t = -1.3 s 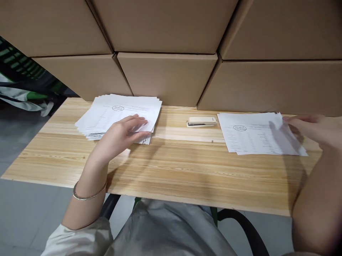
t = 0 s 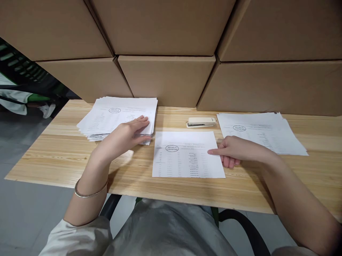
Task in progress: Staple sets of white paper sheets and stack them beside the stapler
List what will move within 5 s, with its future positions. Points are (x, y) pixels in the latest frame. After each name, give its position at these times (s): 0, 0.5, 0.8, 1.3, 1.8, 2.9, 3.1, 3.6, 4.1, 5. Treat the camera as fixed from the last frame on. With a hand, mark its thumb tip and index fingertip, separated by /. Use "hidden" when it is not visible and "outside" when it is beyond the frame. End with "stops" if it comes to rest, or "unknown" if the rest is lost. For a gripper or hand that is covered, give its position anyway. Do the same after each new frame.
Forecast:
white paper set with oval stamp: (122, 115) (125, 114) (146, 123) (193, 152) (194, 154) stops
left hand: (151, 137)/(151, 123) (139, 122)/(143, 120) (156, 141)/(165, 129) (192, 189)/(203, 166) (174, 172)/(171, 146) (171, 168)/(171, 149) (171, 167)/(171, 149) (171, 169)/(172, 148) (172, 169)/(171, 148) (173, 169)/(169, 147)
right hand: (207, 155)/(224, 161) (209, 154)/(230, 165) (209, 126)/(206, 150) (211, 150)/(222, 153) (213, 151)/(226, 153) (215, 149)/(232, 152) (215, 148)/(232, 152) (215, 150)/(233, 152) (214, 150)/(232, 151) (215, 149)/(229, 156)

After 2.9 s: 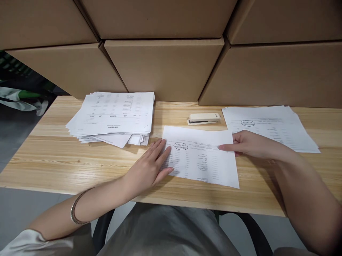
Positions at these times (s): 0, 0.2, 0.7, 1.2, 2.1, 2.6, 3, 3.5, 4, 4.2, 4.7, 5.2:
white paper set with oval stamp: (199, 155) (199, 155) (200, 156) (200, 155) (198, 156) (196, 154) (198, 156) (199, 156) (201, 159) (207, 165) (202, 163) (199, 165)
left hand: (172, 169)/(170, 149) (171, 169)/(171, 149) (171, 170)/(172, 148) (172, 171)/(170, 147) (173, 171)/(169, 146) (173, 169)/(169, 146) (173, 169)/(169, 147) (173, 169)/(169, 147) (170, 165)/(168, 142) (167, 149)/(171, 141) (171, 141)/(165, 144) (176, 147)/(177, 150)
right hand: (218, 148)/(237, 151) (218, 147)/(237, 151) (219, 149)/(238, 151) (218, 149)/(237, 150) (219, 148)/(233, 155) (186, 167)/(184, 144) (224, 160)/(223, 145) (215, 145)/(229, 148) (224, 147)/(235, 152) (231, 151)/(246, 158) (229, 151)/(236, 157) (228, 124)/(229, 127)

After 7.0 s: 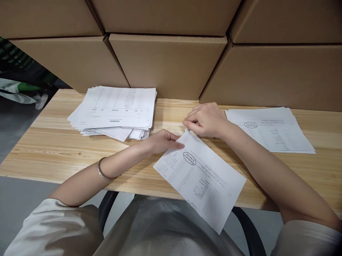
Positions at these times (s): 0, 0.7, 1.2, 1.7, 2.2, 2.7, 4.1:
cream stapler: (197, 124) (195, 126) (193, 129) (191, 131) (195, 129) stops
white paper set with oval stamp: (199, 178) (199, 178) (197, 181) (199, 180) (196, 178) (194, 180) (190, 182)
left hand: (186, 148)/(188, 149) (186, 147)/(187, 149) (193, 138)/(185, 142) (191, 139)/(186, 145) (188, 139)/(174, 147) (188, 140)/(173, 145) (190, 145)/(183, 148)

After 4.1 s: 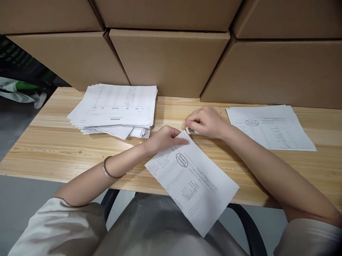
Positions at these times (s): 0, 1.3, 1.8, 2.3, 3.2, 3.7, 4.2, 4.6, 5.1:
cream stapler: (196, 127) (203, 110) stops
white paper set with oval stamp: (192, 180) (205, 155) (262, 128) (259, 126) (270, 128) stops
white paper set with printed tables: (119, 106) (119, 106) (119, 106) (119, 106) (117, 104) (120, 106) (144, 115) (153, 109) (152, 101)
left hand: (191, 142)/(184, 146) (174, 120)/(170, 132) (186, 131)/(187, 127) (153, 125)/(153, 109) (136, 107)/(139, 107) (151, 120)/(153, 115) (169, 138)/(176, 137) (143, 107)/(143, 99) (120, 95)/(120, 97)
right hand: (188, 122)/(189, 131) (244, 142)/(234, 144) (285, 107)/(287, 107) (278, 114)/(287, 113) (192, 130)/(187, 125) (194, 123)/(190, 123) (167, 120)/(172, 128) (176, 117)/(179, 123) (181, 111)/(183, 124)

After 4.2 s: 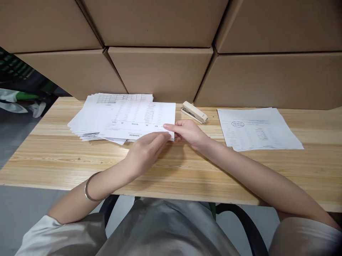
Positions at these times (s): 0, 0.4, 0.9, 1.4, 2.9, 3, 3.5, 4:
white paper set with printed tables: (141, 121) (149, 115) (148, 108) hidden (204, 125) (206, 124) (208, 127) (201, 135)
left hand: (165, 142)/(171, 141) (139, 114)/(139, 107) (118, 103)/(118, 105) unknown
right hand: (162, 125)/(168, 132) (171, 122)/(174, 128) (175, 116)/(178, 128) (204, 146)/(218, 153) (225, 136)/(224, 144) (223, 138)/(225, 148) (221, 143)/(219, 142) (216, 139)/(212, 132)

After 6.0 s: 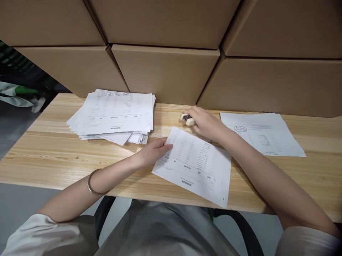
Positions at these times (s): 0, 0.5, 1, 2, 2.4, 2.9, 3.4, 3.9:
cream stapler: (190, 119) (190, 126) (190, 134) hidden hidden (189, 131) (191, 121) (196, 121)
white paper set with printed tables: (194, 164) (194, 180) (194, 189) (192, 194) (192, 196) (188, 186) (189, 179) (192, 165)
left hand: (177, 145)/(179, 147) (177, 151)/(180, 153) (178, 155)/(177, 161) (190, 149)/(173, 148) (187, 151)/(168, 149) (185, 146)/(175, 150) (180, 134)/(173, 143) (171, 127)/(169, 136)
right hand: (193, 123)/(183, 116) (185, 116)/(190, 127) (180, 128)/(190, 138) (174, 129)/(182, 138) (173, 131)/(180, 140) (180, 118)/(184, 130) (184, 105)/(188, 121) (226, 93)/(195, 119)

